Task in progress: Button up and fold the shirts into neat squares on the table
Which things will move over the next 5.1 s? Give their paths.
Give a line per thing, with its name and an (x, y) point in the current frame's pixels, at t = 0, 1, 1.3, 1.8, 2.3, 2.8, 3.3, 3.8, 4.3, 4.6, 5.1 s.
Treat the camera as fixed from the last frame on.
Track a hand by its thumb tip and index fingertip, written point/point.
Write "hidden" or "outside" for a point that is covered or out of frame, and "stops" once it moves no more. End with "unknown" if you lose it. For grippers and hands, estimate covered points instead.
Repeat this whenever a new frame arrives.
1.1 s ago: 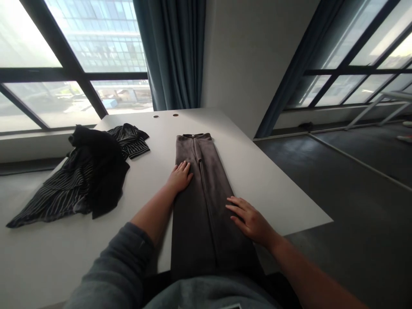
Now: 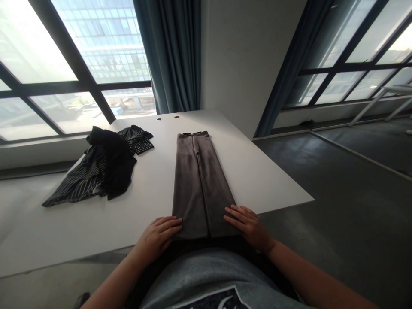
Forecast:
gray-brown trousers: (202, 182) (201, 172) (200, 170) (201, 172) (200, 171) (201, 173) (203, 181) (204, 185) (204, 184) (202, 177) (201, 173)
left hand: (169, 234)/(183, 227) (176, 184)/(177, 185) (178, 174)/(178, 176) (178, 176)/(176, 171) (176, 176)/(173, 172) (174, 155)/(173, 154) (178, 140)/(178, 138) (180, 138)/(178, 135) unknown
right hand: (242, 222)/(224, 217) (224, 181)/(222, 180) (220, 170)/(219, 170) (220, 171)/(220, 168) (221, 171)/(222, 169) (216, 151)/(216, 149) (207, 139)/(208, 134) (207, 133)/(208, 128) (204, 131)/(206, 129) (207, 129)/(209, 127) (212, 134)/(212, 131)

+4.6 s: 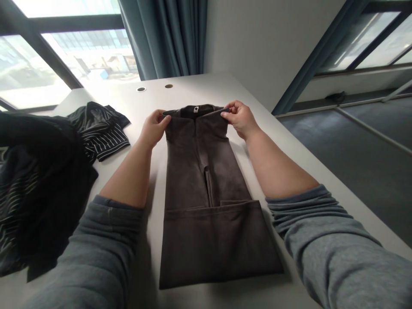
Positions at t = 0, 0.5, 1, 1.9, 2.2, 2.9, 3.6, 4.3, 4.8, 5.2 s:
gray-brown trousers: (210, 196) (209, 197) (209, 201) (210, 206) stops
left hand: (168, 118)/(169, 116) (163, 137)/(162, 133) (165, 143)/(164, 139) (166, 162)/(168, 160) (170, 174)/(171, 174) (193, 160)/(195, 146) (192, 163)/(190, 148) (176, 153)/(176, 147) (175, 152)/(169, 147) (175, 156)/(170, 149)
right hand: (220, 113)/(224, 108) (232, 128)/(233, 122) (236, 136)/(235, 131) (245, 157)/(239, 157) (243, 170)/(236, 173) (216, 158)/(210, 145) (211, 162)/(209, 147) (221, 152)/(220, 140) (221, 152)/(229, 139) (223, 155)/(226, 142)

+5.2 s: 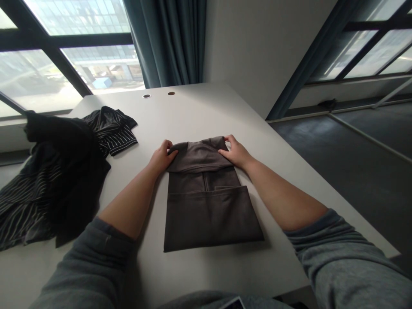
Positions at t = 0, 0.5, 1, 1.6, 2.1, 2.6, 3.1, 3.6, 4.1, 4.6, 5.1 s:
gray-brown trousers: (208, 193) (207, 189) (206, 192) (208, 212) (208, 214) (208, 209) (208, 213) (209, 212) (209, 208) (207, 206) (207, 203)
left hand: (177, 152)/(172, 146) (174, 145)/(171, 138) (167, 156)/(164, 146) (156, 227)/(170, 232) (163, 243)/(170, 232) (174, 212)/(171, 201) (166, 212)/(163, 201) (171, 205)/(167, 201) (166, 200)/(161, 203) (173, 206)/(167, 188) (174, 196)/(165, 182)
right hand: (219, 151)/(221, 140) (222, 142)/(225, 133) (234, 150)/(236, 142) (258, 224)/(252, 230) (260, 223)/(250, 221) (242, 208)/(245, 188) (250, 206)/(247, 201) (242, 204)/(242, 201) (244, 194)/(244, 192) (241, 203)/(242, 179) unknown

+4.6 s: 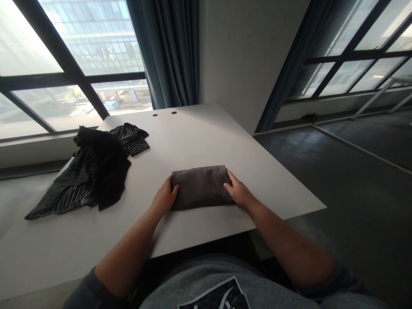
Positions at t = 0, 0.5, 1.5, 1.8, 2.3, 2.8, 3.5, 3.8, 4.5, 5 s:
gray-brown trousers: (201, 187) (202, 187) (197, 177) (192, 150) (204, 139) (213, 131) stops
left hand: (177, 185)/(172, 175) (177, 180)/(171, 172) (169, 174)/(164, 170) (168, 175)/(165, 171) (173, 178)/(174, 176) (175, 181)/(176, 178) (178, 185)/(180, 181) (178, 186)/(181, 182) (174, 185)/(176, 179) (126, 187)/(122, 181)

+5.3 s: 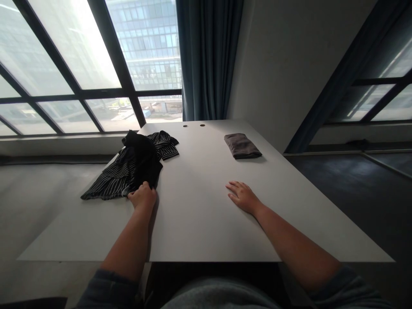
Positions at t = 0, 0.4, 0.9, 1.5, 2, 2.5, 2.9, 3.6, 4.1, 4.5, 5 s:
plain black garment: (145, 162) (154, 164) (172, 179) (193, 206) (194, 205) (199, 206) (200, 212) (202, 214) (203, 216) stops
left hand: (152, 188)/(149, 187) (178, 194)/(177, 196) (200, 213)/(200, 217) (161, 184)/(156, 176) (158, 170)/(152, 168) (184, 167)/(181, 160) (199, 179)/(203, 170) (192, 173)/(195, 172) (190, 167)/(184, 168) (184, 169)/(184, 169) (200, 183)/(201, 177)
right hand: (230, 194)/(225, 186) (230, 194)/(226, 187) (230, 194)/(226, 186) (230, 194)/(226, 187) (231, 193)/(227, 188) (216, 185)/(214, 178) (206, 179)/(204, 176) (223, 172)/(225, 169) (201, 200)/(198, 193) (212, 191)/(208, 190) (209, 187)/(206, 188)

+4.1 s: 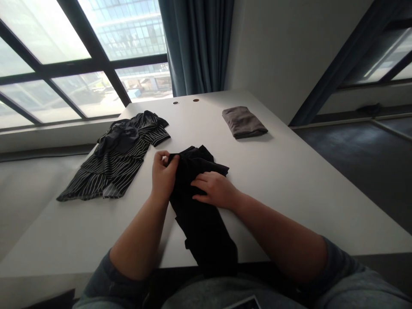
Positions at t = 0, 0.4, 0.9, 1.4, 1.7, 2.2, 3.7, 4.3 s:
left hand: (177, 156)/(170, 157) (172, 158)/(172, 159) (193, 173)/(195, 166) (198, 174)/(203, 169) (200, 177)/(201, 169) (200, 177)/(198, 175) (198, 177)/(198, 179) (202, 175)/(197, 182)
right hand: (195, 193)/(191, 186) (209, 180)/(204, 180) (204, 177)/(201, 178) (205, 174)/(200, 174) (206, 173)/(202, 173) (205, 175)/(207, 175) (202, 177)/(203, 173) (203, 178)/(203, 177)

